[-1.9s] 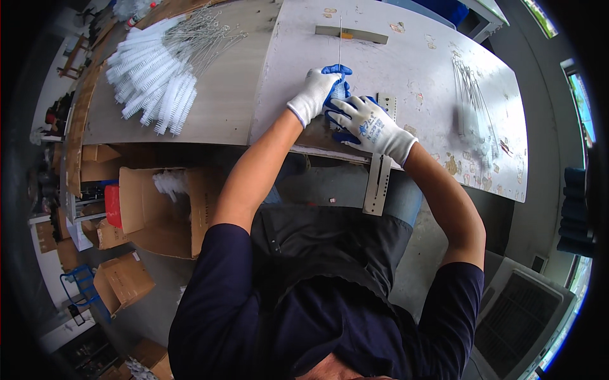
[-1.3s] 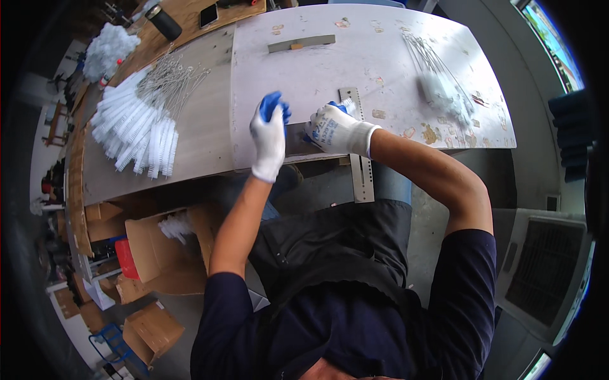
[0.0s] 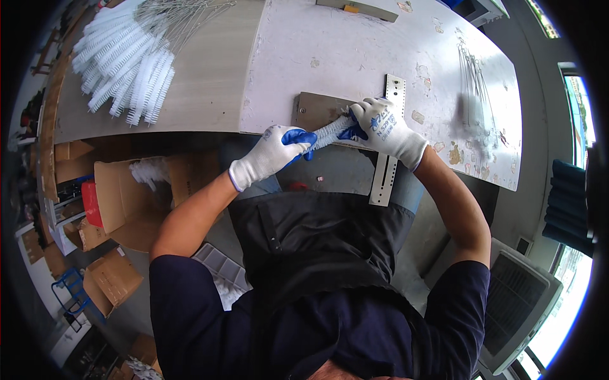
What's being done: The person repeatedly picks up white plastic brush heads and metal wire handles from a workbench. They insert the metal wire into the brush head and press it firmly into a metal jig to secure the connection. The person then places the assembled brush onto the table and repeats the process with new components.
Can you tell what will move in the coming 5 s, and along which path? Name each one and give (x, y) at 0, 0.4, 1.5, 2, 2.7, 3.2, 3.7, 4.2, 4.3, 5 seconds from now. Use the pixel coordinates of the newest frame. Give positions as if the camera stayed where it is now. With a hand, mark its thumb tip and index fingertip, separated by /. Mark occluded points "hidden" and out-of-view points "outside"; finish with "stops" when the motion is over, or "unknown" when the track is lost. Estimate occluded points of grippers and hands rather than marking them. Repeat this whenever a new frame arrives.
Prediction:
white bottle brush with wire handle: (317, 140) (294, 131) (329, 79) (366, 70) hidden hidden hidden hidden hidden hidden
white bottle brush with wire handle: hidden hidden hidden hidden hidden (271, 54) (340, 50) (343, 63) (342, 64) (362, 66)
left hand: (312, 141)/(308, 150) (280, 156)/(280, 141) (267, 49)/(265, 44) (159, 54)/(155, 48) (141, 50)/(139, 49) (273, 35)/(282, 33) (340, 37)/(349, 38) (342, 49)/(353, 47) (342, 50)/(353, 48) (364, 60)/(372, 60)
right hand: (352, 132)/(357, 114) (342, 129)/(352, 117) (339, 118)/(350, 104) (371, 114)/(380, 99) (501, 129)/(515, 127) (342, 102)/(350, 96) (340, 81)/(349, 84) (341, 92)/(350, 89) (347, 97)/(356, 88) (349, 113)/(348, 105)

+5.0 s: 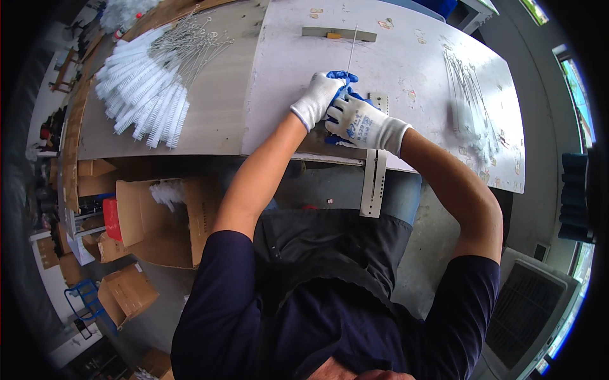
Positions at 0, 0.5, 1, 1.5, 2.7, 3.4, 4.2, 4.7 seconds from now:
white bottle brush with wire handle: (344, 87) (375, 122) (338, 183) (308, 163) (345, 92) (312, 101) (484, 124) hidden
white bottle brush with wire handle: hidden hidden hidden hidden hidden hidden (187, 102) (317, 87)
left hand: (346, 81)/(355, 80) (310, 148)/(317, 147) (337, 170)/(345, 177) (300, 169)/(305, 174) (346, 80)/(356, 79) (154, 106)/(154, 94) (182, 109)/(181, 94) (311, 68)/(322, 60)
right hand: (336, 132)/(335, 125) (342, 140)/(346, 139) (329, 136)/(341, 139) (337, 152)/(345, 135) (329, 146)/(339, 136) (328, 138)/(336, 124) (481, 134)/(492, 132) (353, 122)/(354, 121)

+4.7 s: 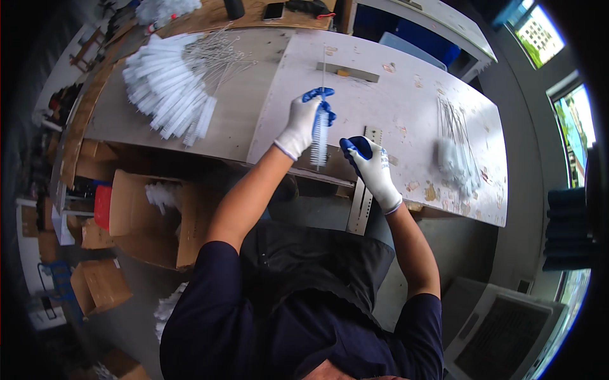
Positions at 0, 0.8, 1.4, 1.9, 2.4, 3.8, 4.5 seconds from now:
white bottle brush with wire handle: (322, 116) (330, 115) (332, 112) (352, 117) (321, 176) (297, 159) (336, 123)
left hand: (320, 98)/(330, 93) (332, 98)/(337, 96) (335, 101)/(341, 99) (351, 105)/(351, 108) (320, 176)/(321, 170) (283, 184)/(283, 172) (334, 111)/(342, 110)
right hand: (348, 148)/(349, 148) (333, 127)/(334, 130) (336, 167)/(327, 145) (330, 158)/(326, 151) (334, 158)/(344, 159) (327, 172)/(338, 160) (326, 171)/(334, 160)

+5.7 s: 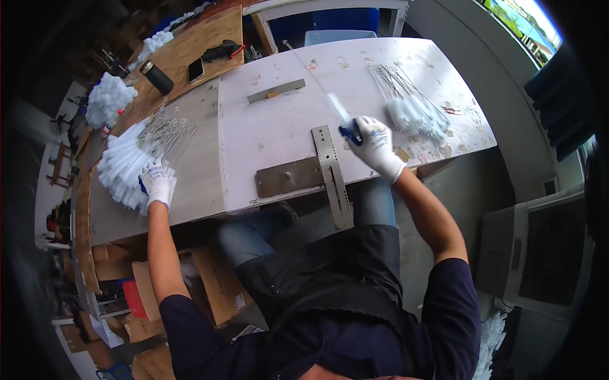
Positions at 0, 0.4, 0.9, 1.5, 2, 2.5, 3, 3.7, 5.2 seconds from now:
white bottle brush with wire handle: hidden (169, 162) (257, 140) (274, 138) (275, 138) (286, 133) (326, 158) (282, 206) (285, 141)
left hand: (165, 169)/(161, 162) (170, 157)/(167, 156) (256, 129)/(262, 120) (276, 129)/(282, 123) (279, 127)/(287, 121) (291, 128)/(298, 123) (261, 181)/(262, 169) (277, 207)/(284, 216) (283, 125)/(291, 122)
right hand: (345, 134)/(356, 129) (427, 109)/(436, 101) (278, 160)/(285, 158) (281, 155)/(293, 156) (305, 178)/(287, 159) (299, 175)/(295, 164) (299, 179)/(303, 179) (281, 182)/(294, 184) (298, 183)/(300, 178)

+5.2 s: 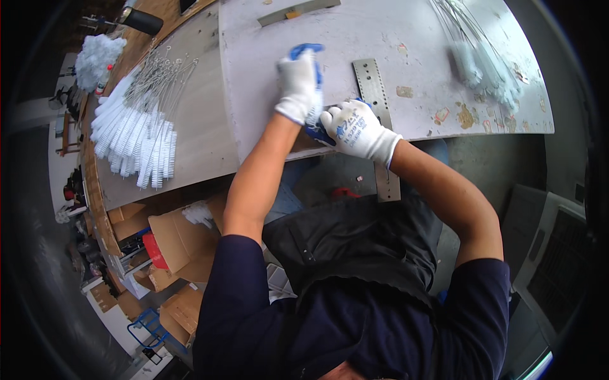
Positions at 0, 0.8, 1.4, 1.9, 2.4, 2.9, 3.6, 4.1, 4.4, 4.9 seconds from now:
white bottle brush with wire handle: (313, 76) (288, 90) (402, 41) hidden hidden hidden hidden hidden hidden hidden
white bottle brush with wire handle: hidden hidden (244, 108) (245, 118) (289, 66) (302, 59) (311, 62) (374, 88) (357, 140) (322, 149)
left hand: (309, 52)/(321, 49) (163, 132)/(159, 120) (244, 104)/(241, 95) (243, 102)/(242, 91) (280, 52)/(281, 41) (296, 44)/(302, 36) (308, 47)/(315, 42) (279, 95)/(275, 79) (349, 157)/(356, 148) (315, 156)/(324, 168)
right hand: (331, 129)/(332, 123) (320, 125)/(325, 108) (410, 88)/(425, 85) (469, 80)/(479, 71) (300, 99)/(317, 94) (312, 98)/(327, 96) (335, 118)/(317, 105) (335, 120)/(335, 114) (331, 121)/(334, 118) (318, 121)/(334, 117)

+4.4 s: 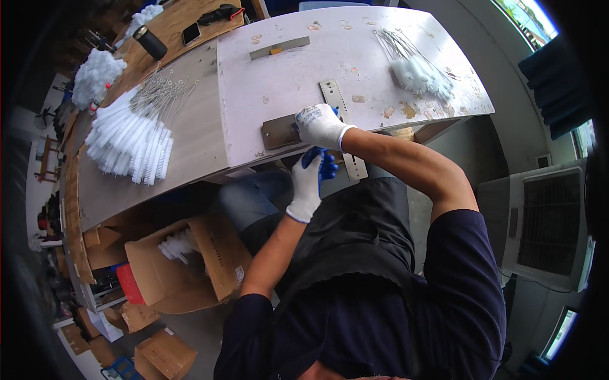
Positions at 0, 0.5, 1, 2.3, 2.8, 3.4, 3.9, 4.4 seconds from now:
white bottle brush with wire handle: (325, 142) (299, 151) (289, 154) (283, 104) (268, 107) (365, 56) hidden hidden
white bottle brush with wire handle: hidden hidden hidden hidden hidden (239, 136) (250, 126) (274, 85)
left hand: (320, 154)/(325, 149) (293, 155)/(302, 165) (282, 153)/(285, 165) (274, 83)/(274, 86) (164, 140)/(159, 134) (237, 125)/(236, 116) (246, 110)/(248, 100) (265, 70)/(268, 64)
right hand: (304, 128)/(306, 128) (294, 129)/(305, 128) (317, 135)/(313, 121) (300, 135)/(307, 124) (297, 132)/(299, 116) (384, 87)/(390, 79) (365, 92)/(371, 88) (289, 105)/(296, 109)

